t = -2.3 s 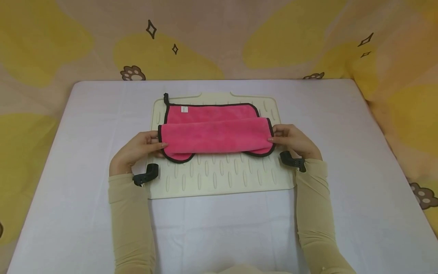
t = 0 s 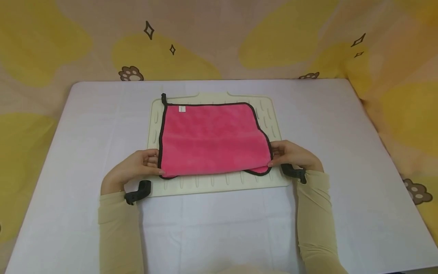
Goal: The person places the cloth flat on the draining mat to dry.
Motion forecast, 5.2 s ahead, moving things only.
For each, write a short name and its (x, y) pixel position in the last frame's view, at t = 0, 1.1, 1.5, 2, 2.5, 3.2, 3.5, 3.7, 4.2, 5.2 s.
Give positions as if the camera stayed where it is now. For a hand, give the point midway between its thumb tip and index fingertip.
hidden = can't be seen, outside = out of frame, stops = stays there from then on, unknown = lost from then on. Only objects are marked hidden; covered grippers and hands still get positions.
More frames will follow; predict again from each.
left hand: (162, 167) (162, 174) (160, 160) (161, 127) (162, 118) (160, 112) (161, 133) (159, 150) (156, 173) (159, 180)
right hand: (262, 159) (265, 168) (267, 153) (255, 117) (252, 110) (252, 105) (254, 120) (256, 136) (264, 169) (264, 173)

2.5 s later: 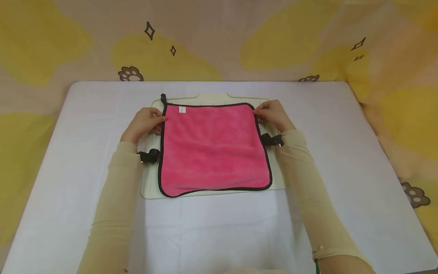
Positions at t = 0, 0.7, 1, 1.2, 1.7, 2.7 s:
left hand: (162, 119) (160, 113) (161, 134) (159, 151) (156, 175) (159, 182)
right hand: (252, 112) (253, 106) (254, 122) (256, 138) (264, 171) (264, 175)

